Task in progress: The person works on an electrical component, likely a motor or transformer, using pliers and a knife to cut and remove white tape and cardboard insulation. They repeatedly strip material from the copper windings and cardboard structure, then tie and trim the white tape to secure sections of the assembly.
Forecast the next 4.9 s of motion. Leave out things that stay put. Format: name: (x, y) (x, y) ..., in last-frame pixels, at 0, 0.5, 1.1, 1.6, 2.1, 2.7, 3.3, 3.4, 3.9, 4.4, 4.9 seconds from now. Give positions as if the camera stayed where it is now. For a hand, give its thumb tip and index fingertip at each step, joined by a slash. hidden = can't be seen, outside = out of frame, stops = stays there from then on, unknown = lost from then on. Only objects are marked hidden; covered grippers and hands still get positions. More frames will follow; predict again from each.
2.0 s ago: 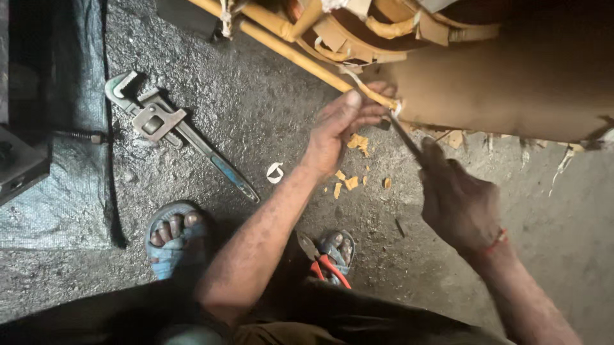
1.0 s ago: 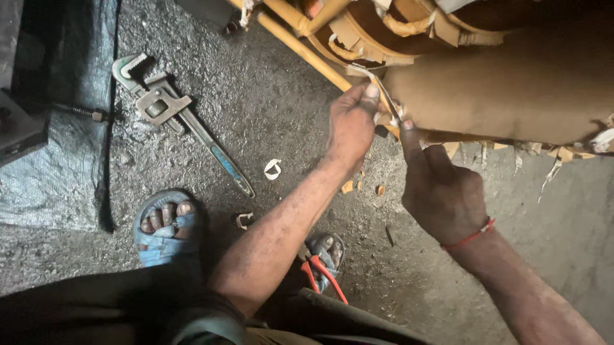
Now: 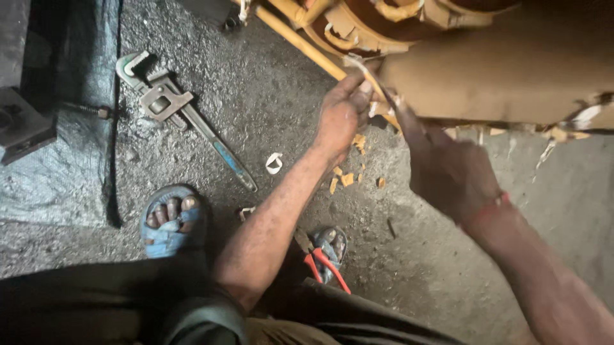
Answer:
flat steel knife: (384, 93) (385, 99) (392, 105) (381, 93) (385, 105) (426, 154) (414, 120) (431, 147) (365, 141) (368, 149) (365, 159)
paper-wrapped lead wire with white tape: (374, 82) (373, 84) (379, 89) (373, 85) (375, 90) (381, 94) (377, 92) (377, 92) (382, 86) (381, 97) (381, 96)
left hand: (370, 89)/(379, 70) (375, 112)/(383, 73) (374, 122)/(396, 78) (372, 122)/(394, 82) (371, 123)/(392, 84) (379, 79)/(383, 97) (380, 103)/(383, 107) (379, 101)/(382, 112) (373, 96)/(378, 84) (375, 100)/(380, 95) (382, 94)/(389, 90)
right hand: (425, 156)/(408, 103) (419, 150)/(402, 106) (424, 158)/(410, 110) (407, 141)/(399, 101) (410, 154)/(395, 108) (429, 176)/(411, 142) (436, 164)/(431, 130) (435, 169)/(451, 129) (392, 150)/(403, 144) (396, 157)/(390, 137) (395, 164)/(397, 149)

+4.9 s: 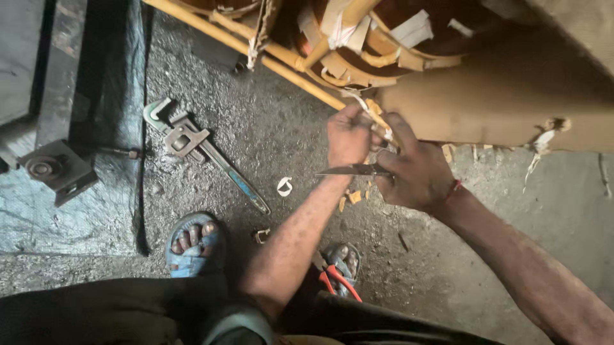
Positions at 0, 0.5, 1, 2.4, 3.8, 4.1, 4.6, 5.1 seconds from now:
flat steel knife: (357, 170) (351, 189) (355, 249) (379, 156) (395, 148) (395, 147) (398, 151) (395, 147)
paper-wrapped lead wire with white tape: (370, 113) (366, 106) (362, 123) (355, 117) (356, 114) (358, 114) (356, 109) (361, 108)
left hand: (370, 111)/(376, 107) (361, 105)/(367, 103) (355, 93)/(362, 112) (380, 153)/(376, 166) (356, 121)/(354, 126) (361, 132)/(360, 115) (363, 116)/(368, 108) (363, 120)/(365, 114)
right hand: (385, 172)/(384, 158) (381, 178)/(395, 181) (373, 238)/(377, 235) (395, 164)/(397, 159) (392, 161)/(395, 151) (391, 159)/(393, 150) stops

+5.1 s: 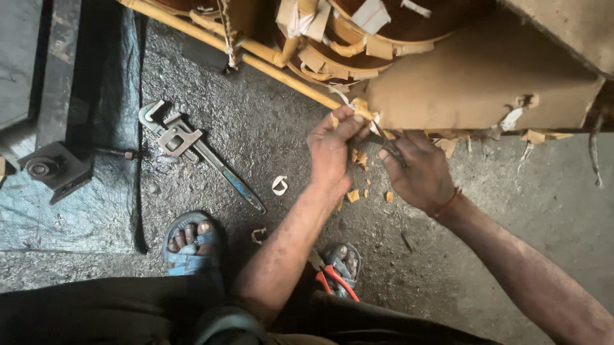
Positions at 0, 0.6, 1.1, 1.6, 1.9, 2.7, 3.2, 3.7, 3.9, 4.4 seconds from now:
left hand: (356, 119)/(357, 114) (353, 81)/(367, 106) (357, 107)/(360, 118) (359, 127)/(358, 144) (373, 161)/(374, 147) (360, 119)/(364, 121) (351, 120)/(354, 122) (349, 130)/(352, 133) (348, 120)/(354, 115) (351, 119)/(351, 112)

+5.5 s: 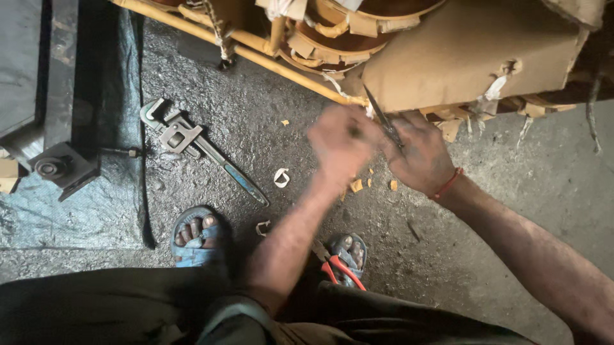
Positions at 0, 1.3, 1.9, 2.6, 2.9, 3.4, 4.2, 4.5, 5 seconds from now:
left hand: (364, 116)/(361, 117) (348, 114)/(347, 115) (360, 117)/(349, 112) (359, 109)/(348, 118) (355, 115)/(349, 117) (347, 109)/(346, 110) (343, 105)/(350, 123) (344, 110)/(345, 120) (347, 113)/(354, 121)
right hand: (381, 139)/(381, 120) (377, 136)/(382, 128) (379, 134)/(379, 124) (378, 136)/(379, 128) (379, 140)/(379, 128) (376, 137)/(378, 124) (371, 137)/(376, 115) stops

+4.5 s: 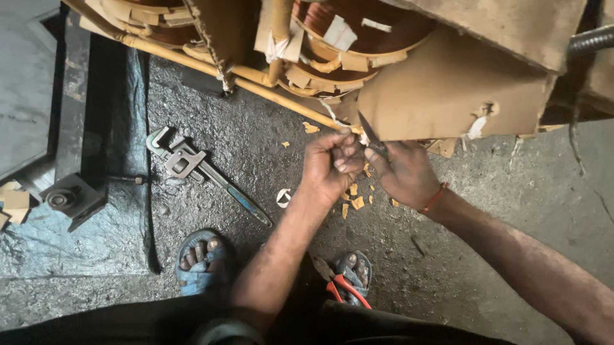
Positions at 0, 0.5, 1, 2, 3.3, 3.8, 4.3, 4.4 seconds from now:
left hand: (344, 131)/(345, 140) (347, 134)/(354, 142) (346, 140)/(340, 151) (351, 133)/(354, 137) (343, 136)/(348, 114) (358, 117)/(353, 132) (338, 139)/(339, 146) (337, 134)/(331, 150)
right hand: (368, 155)/(372, 142) (370, 154)/(373, 141) (371, 155)/(373, 148) (368, 158)/(376, 156) (369, 153)/(366, 143) (371, 153)/(371, 143) (369, 154)/(374, 163) (370, 154)/(375, 162)

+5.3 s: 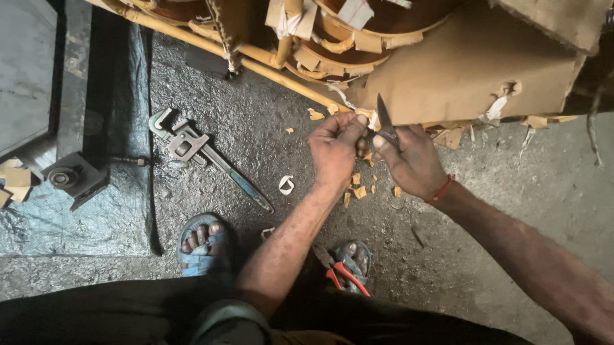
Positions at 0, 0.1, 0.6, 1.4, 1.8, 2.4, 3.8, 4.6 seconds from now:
flat steel knife: (387, 125) (387, 124) (383, 122) (387, 123) (378, 126) (369, 122) (320, 155) (331, 131)
paper-wrapped lead wire with white tape: (355, 109) (353, 109) (344, 103) (350, 107) (345, 107) (354, 110) (340, 107) (331, 107)
left hand: (360, 120)/(363, 122) (357, 120)/(359, 120) (327, 105)/(335, 109) (358, 107)/(352, 99) (345, 104)/(337, 110) (341, 107)/(327, 109) (332, 126)/(342, 113) (326, 126)/(336, 115)
right hand: (378, 141)/(378, 147) (377, 141)/(381, 148) (375, 143)/(382, 143) (379, 140)/(385, 143) (375, 144)/(381, 138) (375, 142)/(379, 140) (319, 163)/(305, 157) (322, 153)/(319, 140)

